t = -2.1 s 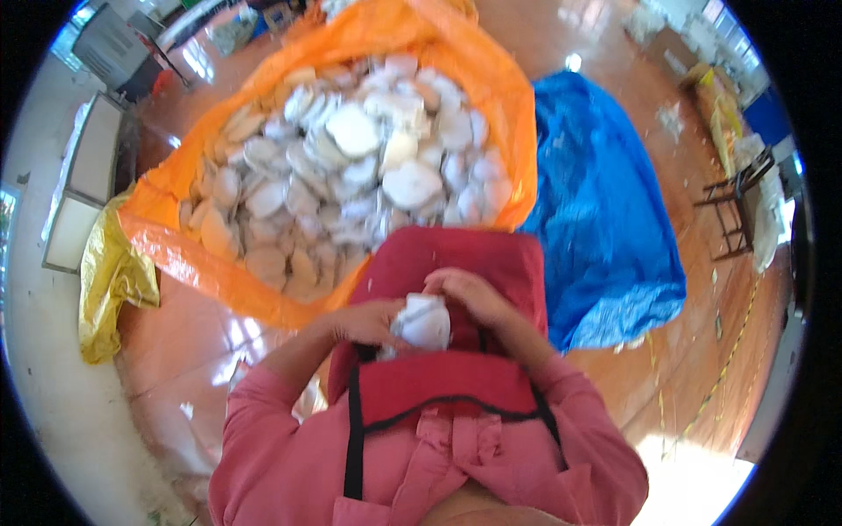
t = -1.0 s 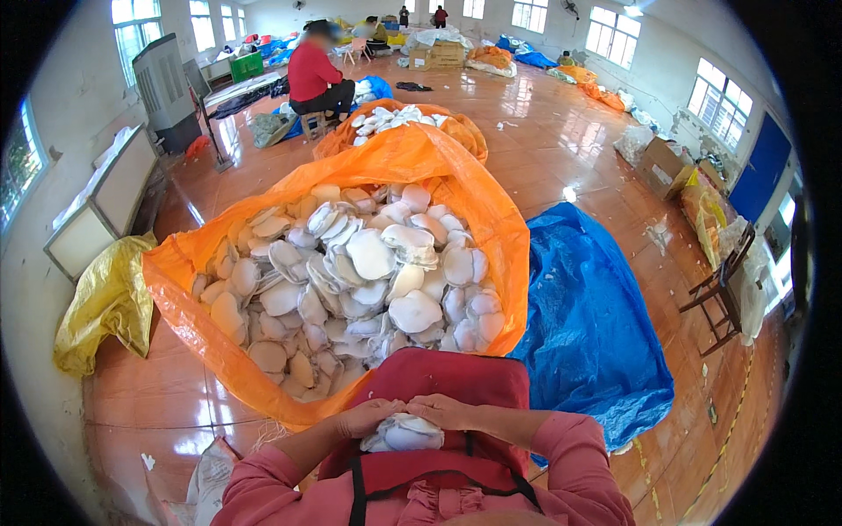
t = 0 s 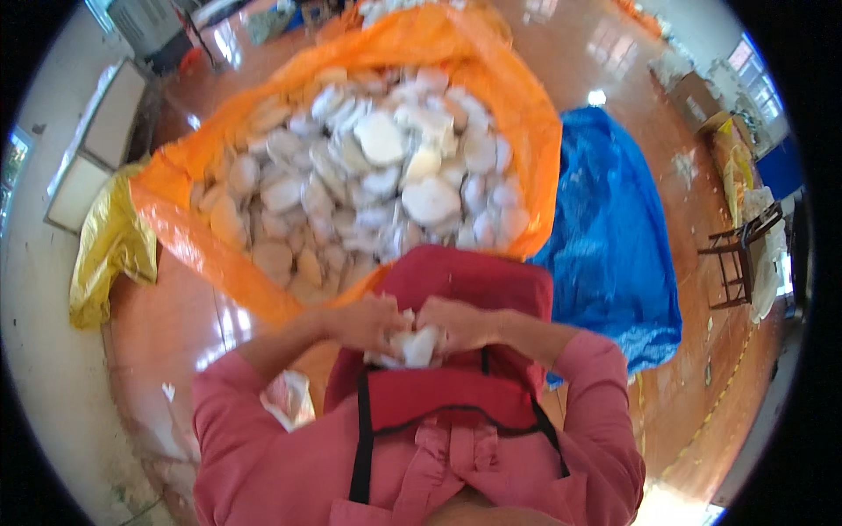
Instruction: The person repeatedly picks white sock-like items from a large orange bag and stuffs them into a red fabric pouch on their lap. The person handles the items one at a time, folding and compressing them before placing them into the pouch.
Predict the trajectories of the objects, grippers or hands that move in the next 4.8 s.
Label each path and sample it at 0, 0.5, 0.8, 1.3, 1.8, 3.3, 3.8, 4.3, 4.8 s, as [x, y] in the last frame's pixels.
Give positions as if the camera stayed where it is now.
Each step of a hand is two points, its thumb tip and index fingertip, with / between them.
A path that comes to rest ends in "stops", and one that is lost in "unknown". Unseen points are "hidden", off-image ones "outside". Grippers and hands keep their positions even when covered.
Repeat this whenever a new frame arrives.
white plush fabric piece: [412, 346] [405, 339] [405, 339] [405, 311] [414, 321] [400, 305] [422, 340] stops
left hand: [396, 362]/[404, 336] [404, 340]/[411, 321] [402, 338]/[411, 322] [391, 318]/[396, 302] [406, 346]/[411, 309] [400, 295]/[393, 277] [420, 352]/[433, 330] [421, 354]/[433, 326] [414, 345]/[419, 315]
right hand: [432, 360]/[419, 337] [413, 325]/[413, 308] [412, 324]/[409, 307] [420, 318]/[425, 281] [422, 310]/[420, 281] [431, 304]/[428, 290] [420, 302]/[403, 309] [427, 342]/[416, 318] [433, 358]/[419, 315]

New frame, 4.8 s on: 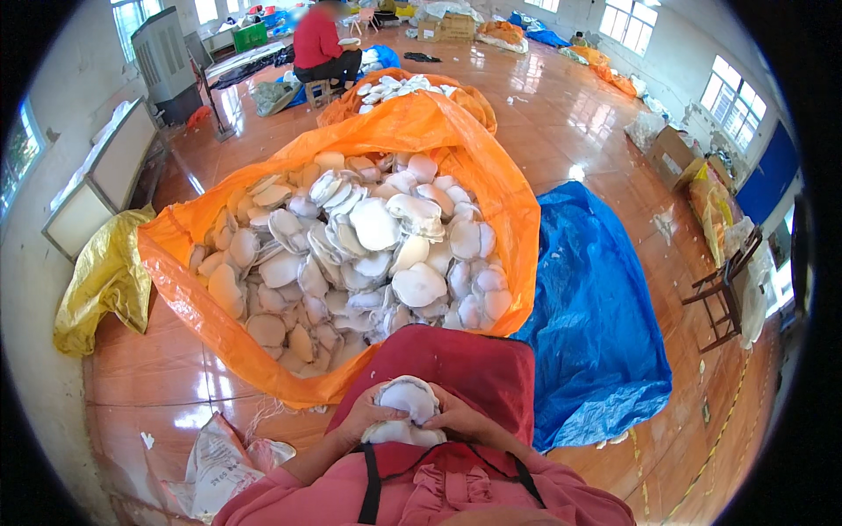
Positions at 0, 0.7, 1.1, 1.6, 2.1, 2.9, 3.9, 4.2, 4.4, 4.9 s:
white plush fabric piece: [405, 410] [399, 411] [391, 415] [380, 414] [378, 421] [376, 428] [394, 441] stops
left hand: [404, 415]/[408, 389] [403, 420]/[397, 396] [396, 417]/[389, 389] [381, 408]/[383, 388] [373, 396]/[376, 396] [364, 424]/[368, 419] [367, 439]/[379, 429] [356, 447]/[376, 432] [362, 446]/[380, 433] [370, 442]/[383, 426]
right hand: [421, 427]/[407, 390] [405, 427]/[394, 393] [396, 432]/[385, 391] [381, 430]/[381, 392] [379, 441]/[377, 400] [386, 418]/[373, 413] [417, 439]/[400, 424] [421, 442]/[398, 427] [424, 446]/[398, 428] [403, 450]/[401, 418]

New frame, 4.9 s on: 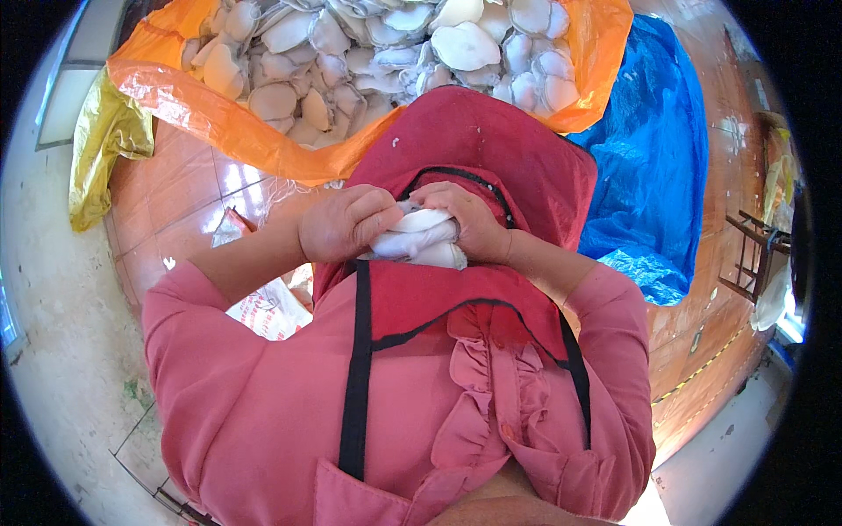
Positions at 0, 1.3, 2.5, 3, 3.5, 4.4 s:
white plush fabric piece: [417, 237] [435, 145] [431, 164] [433, 167] [439, 174] [449, 179]
left hand: [381, 237]/[399, 217] [404, 151]/[399, 118] [402, 155]/[401, 154] [410, 150]/[411, 138] [412, 171]/[410, 157] [442, 172]/[435, 158]
right hand: [422, 251]/[424, 208] [496, 158]/[491, 128] [458, 171]/[456, 134] [454, 180]/[450, 138] [455, 172]/[459, 158] [452, 176]/[462, 128]

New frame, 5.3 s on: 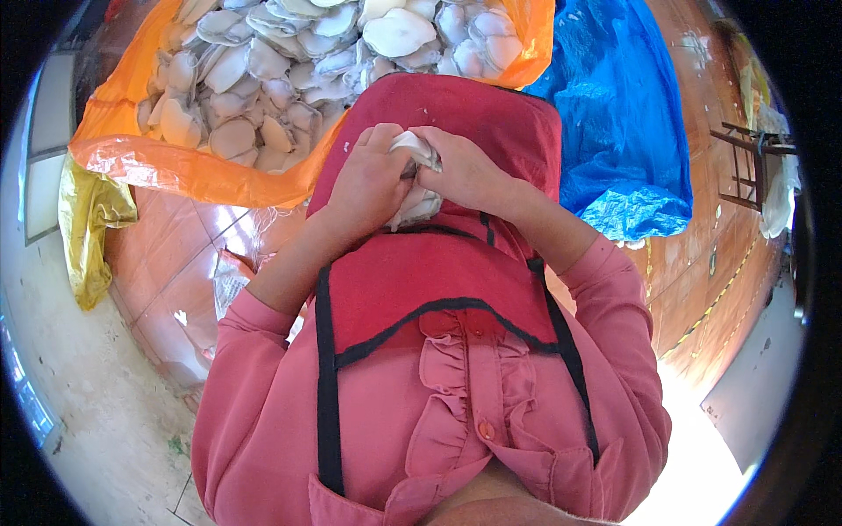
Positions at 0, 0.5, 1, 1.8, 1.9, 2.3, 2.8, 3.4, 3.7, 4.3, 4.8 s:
white plush fabric piece: [416, 176] [417, 182] [408, 175] [390, 159] [394, 162] [410, 107] [385, 111] [390, 114] [391, 118] [402, 121] [402, 119]
left hand: [409, 176]/[409, 155] [408, 186]/[413, 164] [402, 177]/[392, 141] [372, 138]/[393, 111] [378, 132]/[399, 103] [360, 127]/[330, 87] [375, 130]/[365, 115] [381, 137]/[375, 127] [384, 142]/[384, 131] [392, 144]/[397, 128] [423, 159]/[425, 131]
right hand: [419, 173]/[414, 138] [421, 180]/[420, 148] [422, 174]/[422, 146] [413, 160]/[405, 154] [413, 160]/[404, 153] [436, 124]/[424, 123] [406, 140]/[403, 134] [415, 140]/[415, 125] [416, 147]/[413, 136] [420, 146]/[413, 132] [413, 150]/[411, 133]

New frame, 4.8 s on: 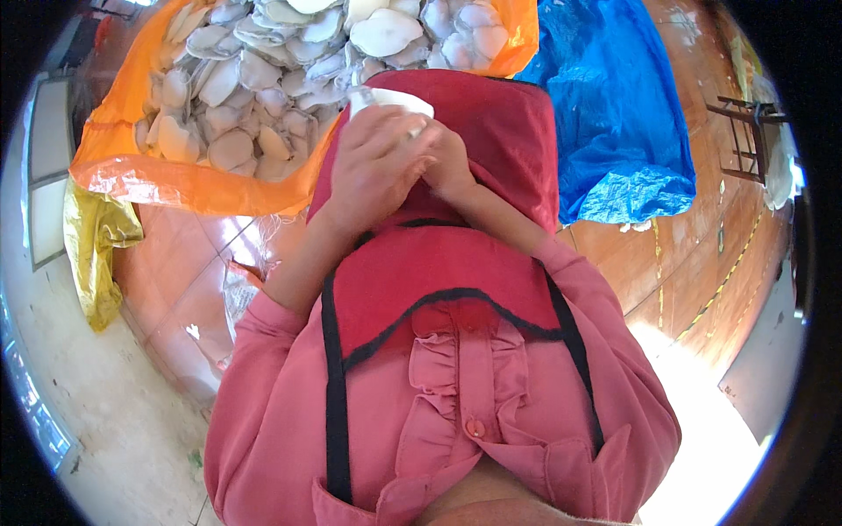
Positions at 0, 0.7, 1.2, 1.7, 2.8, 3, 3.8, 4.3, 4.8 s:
white plush fabric piece: [392, 116] [383, 150] [386, 139] [387, 134] [388, 131] [389, 127] [389, 140] stops
left hand: [416, 153]/[414, 125] [371, 152]/[385, 135] [401, 160]/[392, 133] [393, 151]/[398, 128] [405, 159]/[411, 131] [402, 154]/[407, 132] [399, 165]/[395, 121] stops
right hand: [406, 146]/[403, 129] [390, 163]/[396, 151] [389, 147]/[394, 146] [397, 140]/[401, 143] [393, 152]/[396, 151] [394, 155]/[396, 150] [396, 138]/[403, 140] [405, 141]/[410, 131] [405, 145]/[408, 126]

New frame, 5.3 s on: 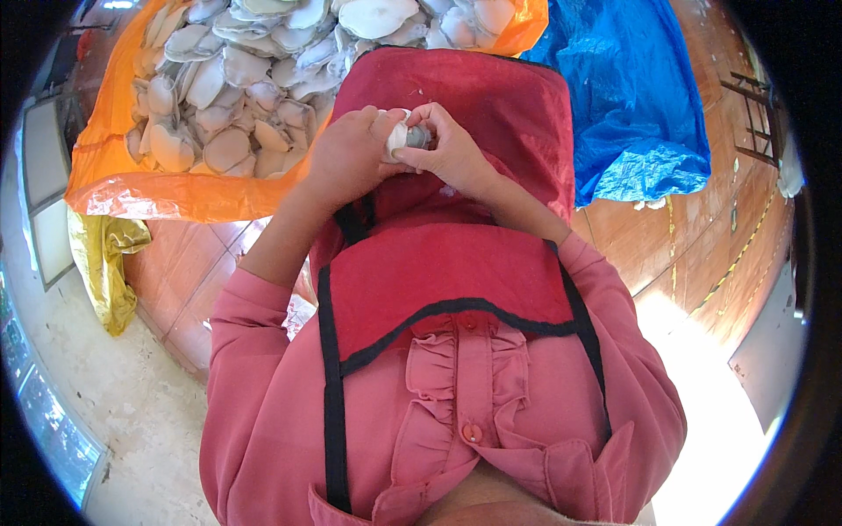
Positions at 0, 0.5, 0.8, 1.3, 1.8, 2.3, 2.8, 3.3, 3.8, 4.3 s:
white plush fabric piece: [403, 135] [402, 119] [405, 113] [406, 118] [400, 117] [391, 115] [394, 128] [386, 135] [388, 136] [379, 114]
left hand: [408, 161]/[399, 115] [403, 136]/[390, 105] [404, 130]/[387, 98] [400, 135]/[383, 98] [399, 134]/[381, 106] [414, 127]/[379, 118] [403, 137]/[380, 115] [381, 139]/[381, 126] [381, 163]/[393, 135] [378, 144]/[382, 127]
right hand: [398, 153]/[407, 128] [420, 137]/[426, 122] [418, 135]/[422, 130] [413, 144]/[416, 141] [410, 124]/[417, 116] [392, 92]/[396, 108] [389, 93]/[389, 101] [383, 97]/[382, 106] [380, 104]/[375, 108] [382, 90]/[378, 99]

